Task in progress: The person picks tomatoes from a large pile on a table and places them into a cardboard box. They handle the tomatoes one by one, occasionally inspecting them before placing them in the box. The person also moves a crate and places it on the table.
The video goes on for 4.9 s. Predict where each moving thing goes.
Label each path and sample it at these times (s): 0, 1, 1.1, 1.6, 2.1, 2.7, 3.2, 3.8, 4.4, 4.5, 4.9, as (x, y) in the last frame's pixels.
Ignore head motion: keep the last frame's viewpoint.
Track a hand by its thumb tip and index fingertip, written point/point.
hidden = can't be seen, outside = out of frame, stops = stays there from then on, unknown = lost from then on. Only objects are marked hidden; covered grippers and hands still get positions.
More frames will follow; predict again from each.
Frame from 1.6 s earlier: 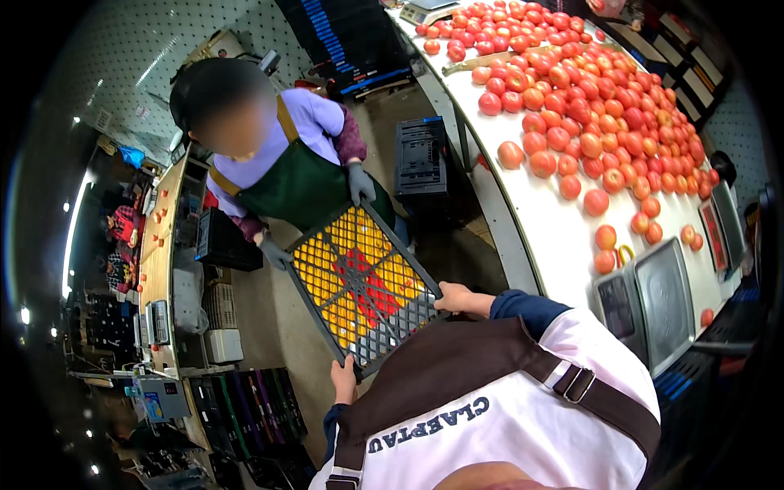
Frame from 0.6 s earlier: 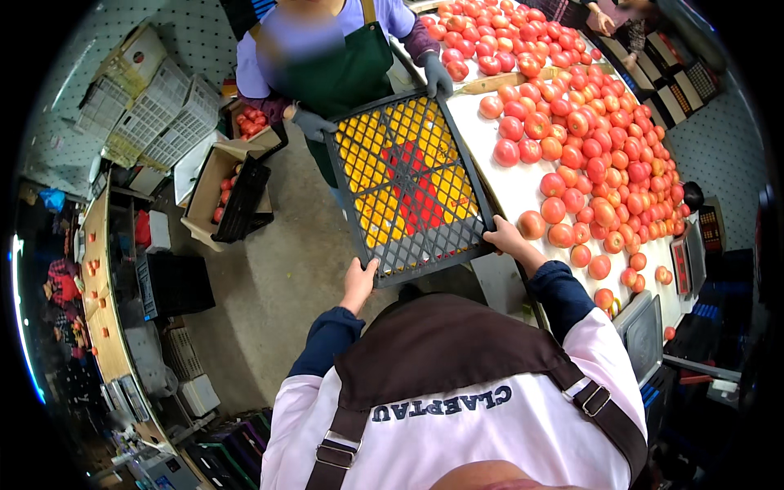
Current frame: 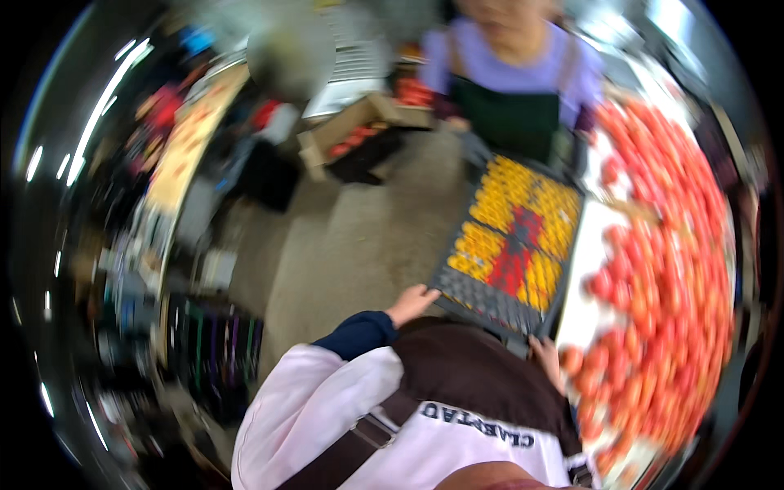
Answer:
black plastic crate: (511, 251) (519, 242) (536, 248) (526, 236) stops
black lattice crate lid: (511, 245) (516, 240) (534, 245) (527, 231) (526, 226) (528, 227) (525, 224) (527, 226) stops
left hand: (439, 290)/(426, 298) (444, 284)/(437, 292) (454, 283)/(448, 291) (449, 277)/(440, 286) (439, 281)/(436, 289) (448, 270)/(438, 270) (447, 268)/(438, 271) (446, 267)/(434, 267) (467, 297)/(468, 306) (472, 298)/(472, 308) (483, 295)/(482, 306)
right hand: (531, 337)/(531, 348) (536, 297)/(540, 307) (545, 304)/(548, 315) (569, 296)/(567, 299) (569, 282)/(570, 288) (568, 284)/(571, 290) (570, 283)/(571, 290) (570, 282)/(572, 289) (561, 300)/(563, 305) (559, 306)/(561, 311) (560, 307)/(564, 312)

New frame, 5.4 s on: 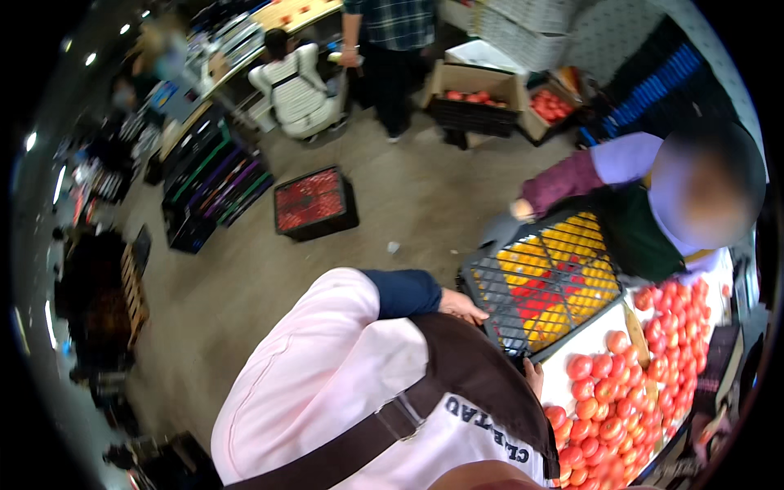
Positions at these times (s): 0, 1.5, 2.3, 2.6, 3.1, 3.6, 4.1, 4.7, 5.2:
black plastic crate: (544, 285) (521, 284) (522, 292) (524, 291) (540, 282) stops
black lattice crate lid: (545, 282) (541, 289) (543, 295) (549, 296) (581, 310) (553, 258) (519, 194) stops
left hand: (488, 316)/(479, 330) (484, 323)/(476, 330) (486, 333)/(475, 341) (495, 339)/(481, 348) (454, 305)/(452, 311) (430, 273)/(439, 288) (445, 249)/(445, 259) (465, 240)/(469, 251) (453, 242)/(459, 247)
right hand: (525, 360)/(523, 364) (524, 353)/(517, 360) (515, 354)/(513, 362) (525, 360)/(521, 365) (551, 382)/(551, 377) (536, 356)/(528, 347) (535, 345)/(532, 343) (512, 361)/(508, 360) (517, 360)/(514, 359)

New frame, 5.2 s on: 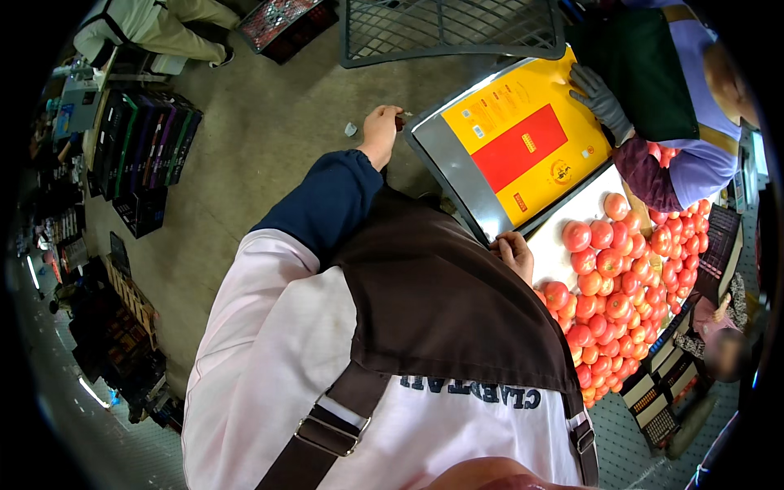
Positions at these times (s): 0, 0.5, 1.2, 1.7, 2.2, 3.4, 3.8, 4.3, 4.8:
black plastic crate: (514, 147) (519, 153) (520, 149) (522, 148) (513, 150) (521, 143) (521, 143) (518, 144) (529, 139)
yellow and red cardboard liner: hidden hidden (485, 157) (487, 212) (423, 199) (448, 195) stops
red tomato: hidden hidden hidden (510, 168) (510, 168) (506, 165) (534, 187) (552, 210) (566, 217)
left hand: (393, 106)/(402, 111) (425, 105)/(425, 104) (426, 110)/(417, 100) (371, 66)/(381, 61) (445, 128)/(438, 88) (434, 111)/(420, 112) stops
right hand: (502, 239)/(498, 237) (526, 236)/(526, 231) (530, 200)/(545, 187) (497, 245)/(497, 236) (434, 240)/(434, 241) (492, 173)/(510, 150) (556, 191)/(534, 169) (573, 204)/(552, 185) (585, 223)/(570, 203)

